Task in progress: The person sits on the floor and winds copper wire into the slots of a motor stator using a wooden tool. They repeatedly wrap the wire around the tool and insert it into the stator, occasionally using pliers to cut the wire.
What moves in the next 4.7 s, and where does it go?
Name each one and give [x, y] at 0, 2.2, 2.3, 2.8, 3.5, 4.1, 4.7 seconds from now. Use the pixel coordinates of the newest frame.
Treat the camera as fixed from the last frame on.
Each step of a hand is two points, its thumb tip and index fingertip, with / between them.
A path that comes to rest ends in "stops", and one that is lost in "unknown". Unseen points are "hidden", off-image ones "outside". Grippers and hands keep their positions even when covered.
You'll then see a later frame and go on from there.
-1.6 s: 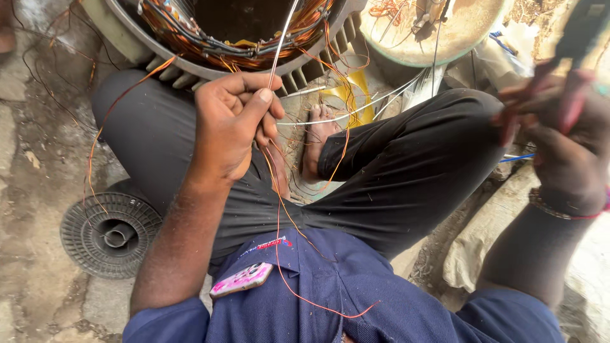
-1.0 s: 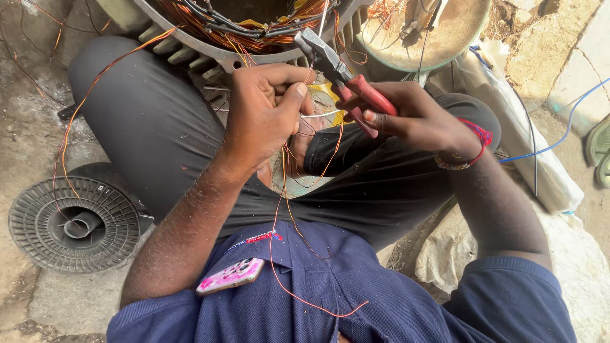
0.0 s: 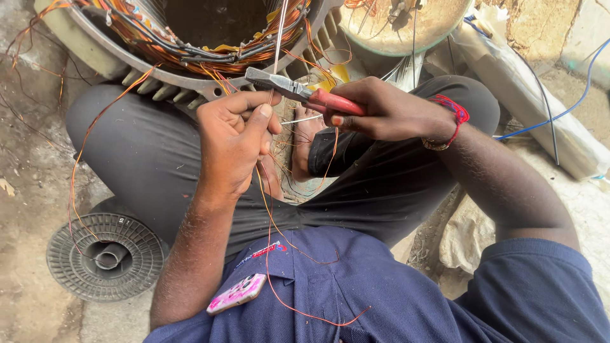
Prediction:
red-handled pliers: [301, 92] [448, 197] [448, 193] [443, 195] [458, 192] hidden hidden
right hand: [332, 127]/[320, 113] [438, 192]/[431, 193] [438, 189]/[430, 191] [431, 184]/[421, 184] [425, 190]/[413, 182] [408, 199]/[399, 193] [430, 192]/[436, 190]

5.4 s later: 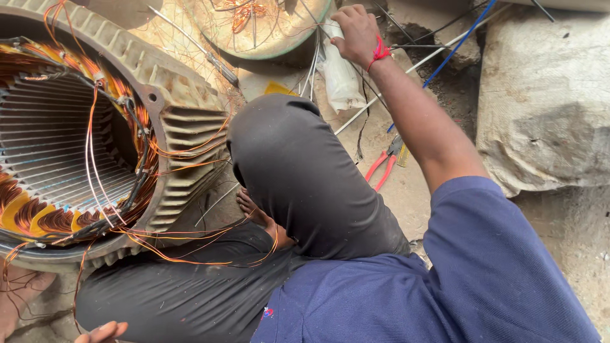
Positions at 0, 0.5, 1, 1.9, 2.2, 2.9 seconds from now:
left hand: [114, 320]/[108, 301] [99, 330]/[92, 311] [112, 326]/[106, 307] [120, 328]/[113, 312] [119, 326]/[114, 309] [124, 173]/[90, 134]
right hand: [323, 38]/[323, 11] [327, 18]/[323, 23] [313, 22]/[316, 17] unknown

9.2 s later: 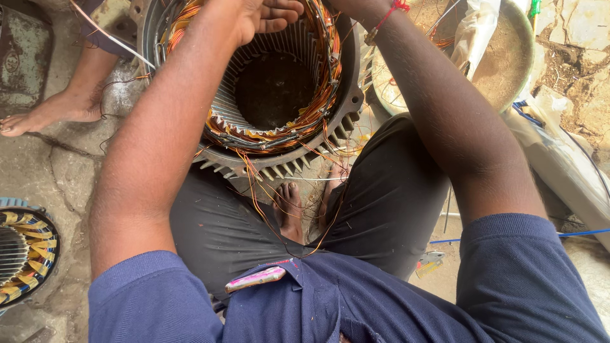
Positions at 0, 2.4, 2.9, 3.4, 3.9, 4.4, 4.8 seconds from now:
flat yellowish-brown scraping tool: hidden hidden [435, 267] [432, 270] [504, 201] [349, 13] hidden
long copper lead wire: hidden hidden hidden hidden [231, 85] [237, 90] [251, 101]
left hand: outside [250, 11]/[258, 16] unknown

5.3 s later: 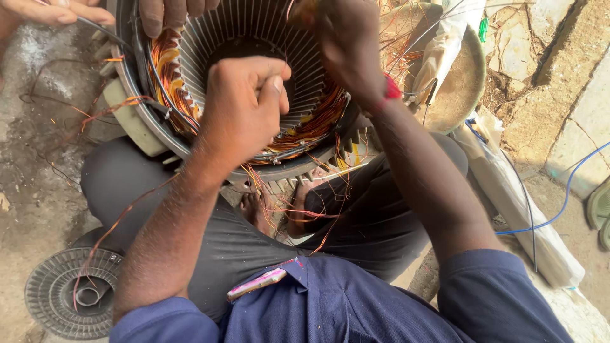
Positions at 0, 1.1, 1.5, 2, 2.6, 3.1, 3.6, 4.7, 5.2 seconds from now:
flat yellowish-brown scraping tool: hidden [294, 33] [308, 19] [325, 2] [288, 77] [294, 89] hidden [293, 81] [273, 70]
long copper lead wire: [285, 59] [266, 97] [267, 83] [258, 93] [255, 108] [262, 111] [268, 95] [256, 102] [259, 104]
left hand: [280, 77]/[292, 70] [260, 121]/[271, 104] [264, 121]/[275, 90] [264, 135]/[270, 100] [253, 143]/[265, 116] [262, 141]/[274, 116] [266, 129]/[272, 90] [239, 108]/[244, 99] [239, 107]/[246, 97]
right hand: [326, 3]/[316, 11] [302, 30]/[293, 27] outside outside [292, 66]/[295, 66] [311, 50]/[314, 47] unknown

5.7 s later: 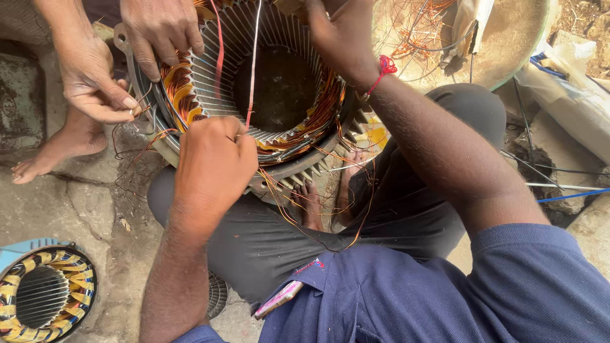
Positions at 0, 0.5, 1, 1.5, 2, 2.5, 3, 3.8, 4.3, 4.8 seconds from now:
flat yellowish-brown scraping tool: [259, 69] [264, 58] [244, 57] hidden hidden hidden outside [276, 28] outside [271, 8]
long copper lead wire: [247, 127] [234, 103] [238, 113] [234, 111] [246, 77] [216, 101] [231, 114] [232, 116] [224, 82] [214, 95]
left hand: [240, 133]/[245, 133] [239, 139]/[241, 111] [237, 151]/[236, 119] [234, 147]/[232, 117] [241, 96]/[250, 82] [186, 105]/[181, 100] [210, 121]/[205, 113] [217, 114]/[211, 110] [221, 119]/[232, 96] [226, 138]/[223, 103]

